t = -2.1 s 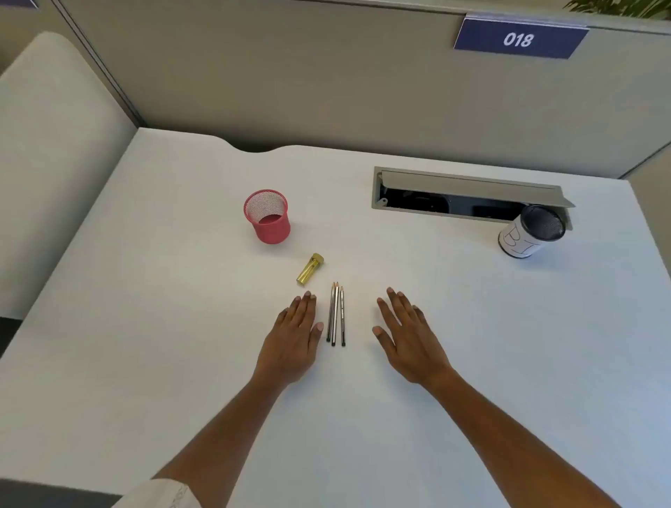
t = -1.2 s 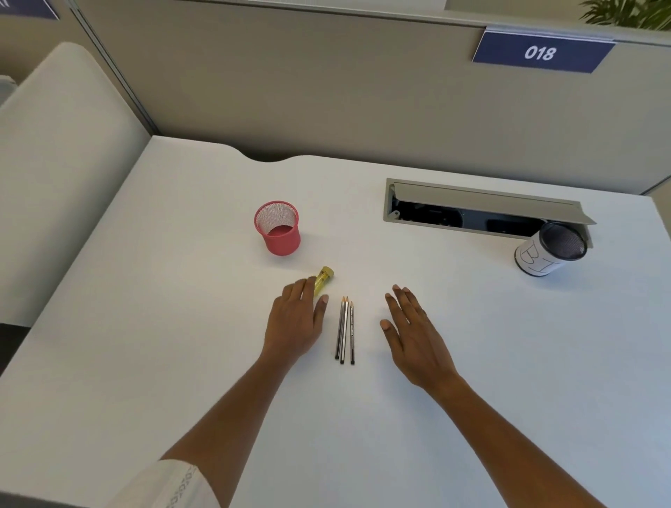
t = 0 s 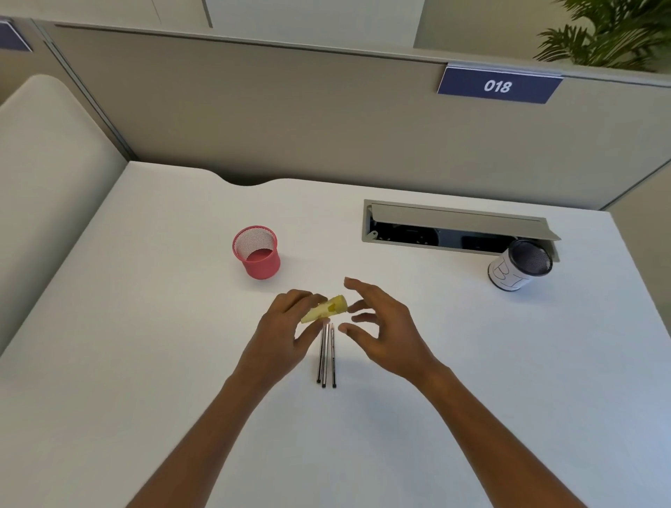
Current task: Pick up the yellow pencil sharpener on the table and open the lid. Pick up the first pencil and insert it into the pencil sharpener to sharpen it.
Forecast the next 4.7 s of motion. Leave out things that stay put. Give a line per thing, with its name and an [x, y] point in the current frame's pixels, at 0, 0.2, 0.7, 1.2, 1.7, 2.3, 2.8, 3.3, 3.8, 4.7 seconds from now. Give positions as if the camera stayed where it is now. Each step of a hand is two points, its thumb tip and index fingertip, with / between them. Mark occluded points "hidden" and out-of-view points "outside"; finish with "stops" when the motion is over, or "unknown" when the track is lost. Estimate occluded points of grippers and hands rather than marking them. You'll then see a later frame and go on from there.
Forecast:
yellow pencil sharpener: [324, 309] [331, 321] [336, 333] [334, 331] [331, 337] [333, 331] [321, 331] [285, 319] [280, 325] [293, 327]
black and silver pencil: [333, 356] [333, 356] [333, 356] [333, 356] [333, 356] [333, 356] [333, 356] [333, 356] [334, 355] [361, 357]
left hand: [322, 319]/[321, 300] [325, 332]/[325, 309] [335, 341]/[339, 320] [331, 341]/[337, 317] [333, 346]/[337, 319] [302, 321]/[320, 320] [315, 330]/[322, 326] [279, 317]/[282, 312] [273, 323]/[270, 317] [286, 326]/[284, 319]
right hand: [342, 323]/[347, 282] [348, 331]/[344, 306] [350, 341]/[344, 317] [363, 325]/[351, 313] [354, 326]/[343, 320] [356, 343]/[350, 321] [342, 345]/[339, 320] [347, 344]/[354, 338] [334, 360]/[341, 361] [366, 362]/[365, 368]

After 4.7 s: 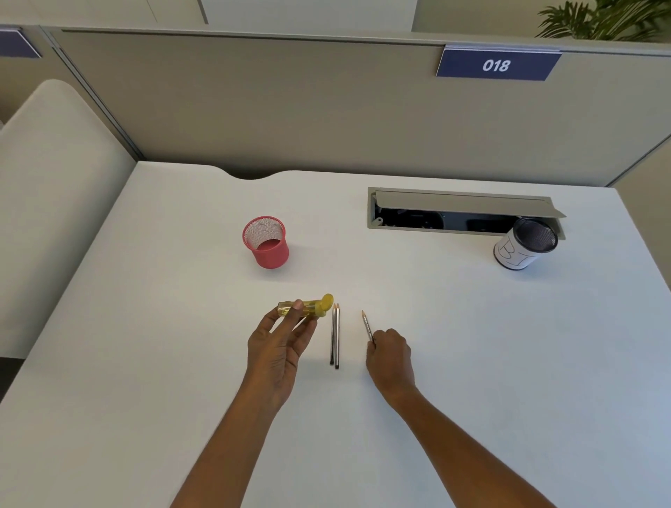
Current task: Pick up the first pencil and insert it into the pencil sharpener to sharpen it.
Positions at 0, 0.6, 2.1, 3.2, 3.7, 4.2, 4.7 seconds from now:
yellow pencil sharpener: [306, 308] [306, 300] [327, 311] [324, 302] [326, 297] [332, 304] [335, 297]
black and silver pencil: [372, 338] [402, 300] [380, 327] [368, 320] [371, 317] [375, 327] [376, 316]
left hand: [299, 306]/[297, 301] [301, 298]/[300, 293] [321, 304]/[314, 292] [316, 296]/[311, 287] [319, 291]/[312, 281] [325, 298]/[317, 285] [329, 292]/[320, 279]
right hand: [377, 342]/[376, 348] [403, 314]/[403, 310] [382, 329]/[380, 326] [365, 324]/[372, 330] [366, 323]/[371, 299] [365, 313]/[361, 334] [375, 319]/[380, 316]

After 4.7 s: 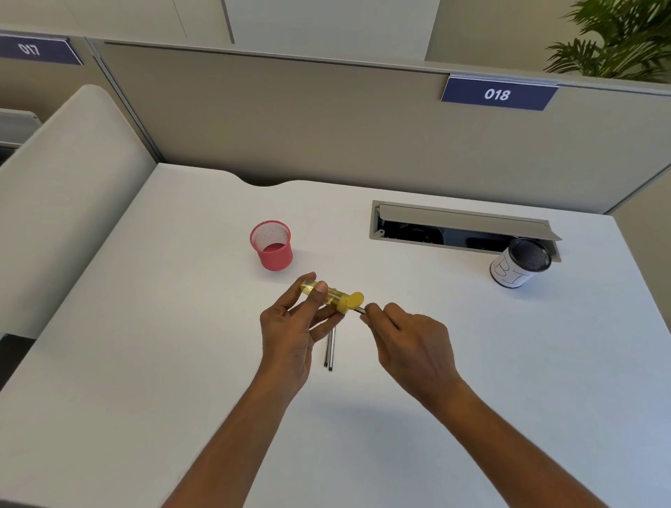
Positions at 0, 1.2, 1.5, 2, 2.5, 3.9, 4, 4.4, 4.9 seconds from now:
black and silver pencil: [367, 312] [376, 315] [366, 308] [377, 321] [364, 326] [362, 315] [360, 318] [372, 321] [361, 319]
right hand: [368, 319]/[373, 317] [358, 307]/[360, 305] [368, 312]/[373, 311] [357, 313]/[362, 308] [362, 318]/[360, 341] [359, 324]/[366, 324] [355, 315]/[358, 331] [349, 318]/[358, 300] [355, 315]/[349, 331]

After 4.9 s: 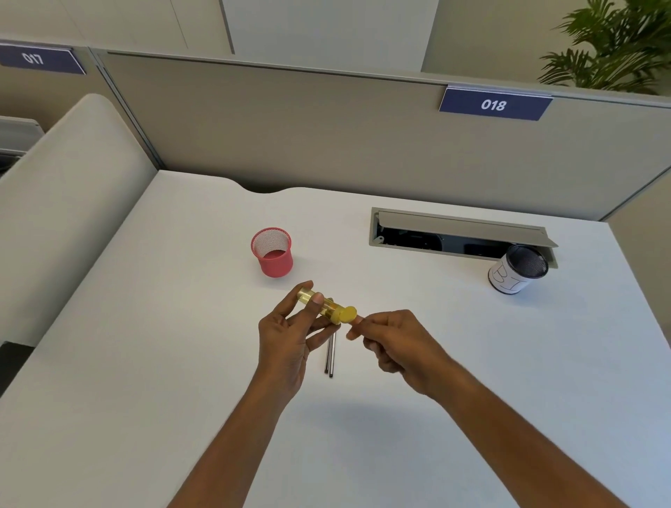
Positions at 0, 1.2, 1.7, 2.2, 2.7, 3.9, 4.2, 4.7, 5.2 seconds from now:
yellow pencil sharpener: [327, 306] [332, 303] [328, 302] [319, 297] [324, 302] [330, 308] [330, 307] [320, 300] [318, 294]
black and silver pencil: [362, 326] [365, 316] [384, 334] [382, 328] [377, 327] [364, 326] [366, 328] [385, 341] [387, 336]
left hand: [321, 300]/[315, 286] [325, 295]/[319, 284] [320, 293]/[318, 285] [311, 290]/[312, 285] [316, 295]/[314, 289] [322, 300]/[317, 291] [323, 299]/[317, 287] [311, 291]/[310, 284] [306, 286]/[310, 282]
right hand: [356, 322]/[351, 337] [361, 318]/[370, 328] [368, 318]/[366, 349] [369, 321]/[364, 331] [364, 323]/[363, 330] [359, 332]/[370, 333] [357, 315]/[359, 340] [371, 323]/[364, 351] [376, 325]/[367, 328]

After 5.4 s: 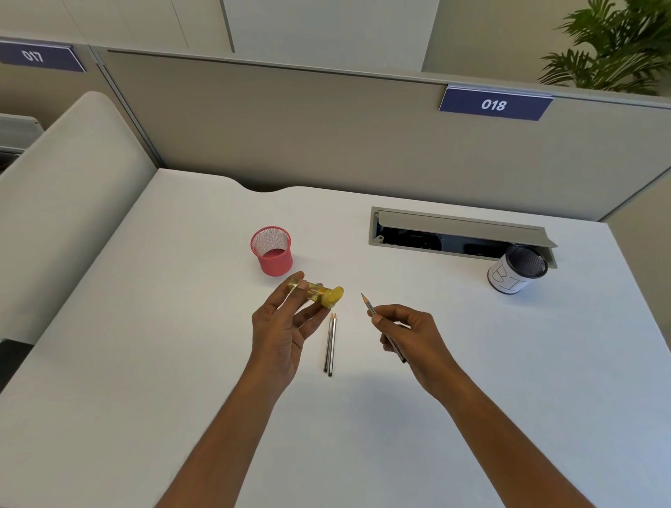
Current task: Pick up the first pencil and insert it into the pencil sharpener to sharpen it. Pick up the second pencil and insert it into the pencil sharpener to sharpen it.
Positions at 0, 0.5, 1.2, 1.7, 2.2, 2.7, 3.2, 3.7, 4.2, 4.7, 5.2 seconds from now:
yellow pencil sharpener: [316, 292] [315, 291] [312, 298] [311, 299] [307, 298] [301, 298] [300, 298] [302, 297] [309, 294] [313, 296] [317, 302]
black and silver pencil: [384, 329] [373, 333] [358, 338] stops
black and silver pencil: [332, 345] [332, 345] [332, 345] [332, 345] [332, 345] [332, 343] [339, 344] [340, 348] [366, 297] [385, 317] [383, 326]
left hand: [307, 288]/[306, 278] [305, 286]/[302, 276] [303, 295]/[295, 286] [302, 297]/[294, 288] [299, 295]/[291, 286] [292, 295]/[284, 286] [291, 295]/[284, 287] [293, 294]/[286, 285] [299, 288]/[292, 280] [305, 290]/[302, 281] [306, 296]/[308, 290]
right hand: [374, 318]/[369, 316] [370, 326]/[368, 328] [361, 339]/[361, 345] [358, 350]/[366, 361] [356, 345]/[362, 356] [332, 340]/[336, 345] [341, 346]/[344, 356] [344, 350]/[345, 351] [369, 307]/[369, 309] [393, 325]/[385, 316] [392, 333]/[382, 323]

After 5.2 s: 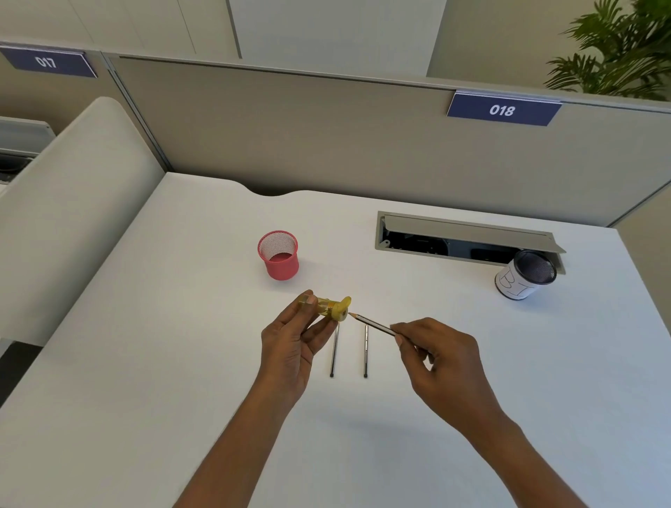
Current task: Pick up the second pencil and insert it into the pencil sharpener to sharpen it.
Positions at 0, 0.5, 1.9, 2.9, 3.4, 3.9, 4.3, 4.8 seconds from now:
yellow pencil sharpener: [325, 307] [333, 314] [330, 309] [335, 317] stops
black and silver pencil: [393, 333] [385, 331] [371, 329] [375, 344] [376, 333] [382, 342] [377, 342] [378, 335]
right hand: [401, 340]/[391, 330] [400, 347]/[392, 325] [373, 343]/[366, 331] [372, 329]/[366, 350] [378, 347]/[379, 335] [364, 346]/[371, 330] [368, 333]/[377, 360] [376, 344]/[380, 321]

